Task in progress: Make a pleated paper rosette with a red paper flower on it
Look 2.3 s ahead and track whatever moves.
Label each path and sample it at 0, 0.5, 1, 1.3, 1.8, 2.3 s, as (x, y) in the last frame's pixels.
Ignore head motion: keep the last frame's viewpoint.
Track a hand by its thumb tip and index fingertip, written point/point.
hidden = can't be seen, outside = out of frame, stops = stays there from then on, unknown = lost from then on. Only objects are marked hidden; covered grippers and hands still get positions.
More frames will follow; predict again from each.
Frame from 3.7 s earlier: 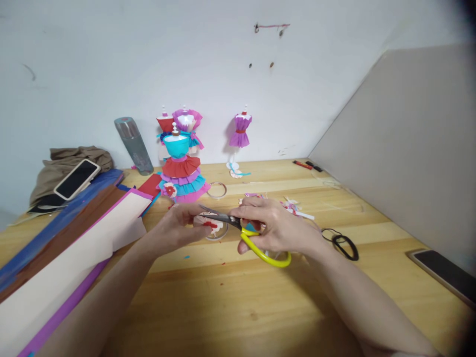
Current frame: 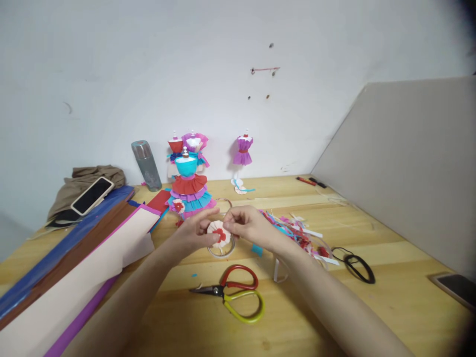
white pleated rosette with red flower: (219, 234) (215, 216) (212, 220) (215, 226) (214, 223) (214, 220)
left hand: (224, 237)/(221, 211) (220, 223)/(220, 218) (221, 224)/(219, 226) (225, 231)/(222, 231) (222, 228)/(220, 228) (218, 222)/(221, 224)
right hand: (220, 228)/(226, 230) (222, 211)/(224, 217) (219, 213)/(221, 220) (218, 217)/(221, 223) (220, 215)/(223, 223) (221, 213)/(224, 220)

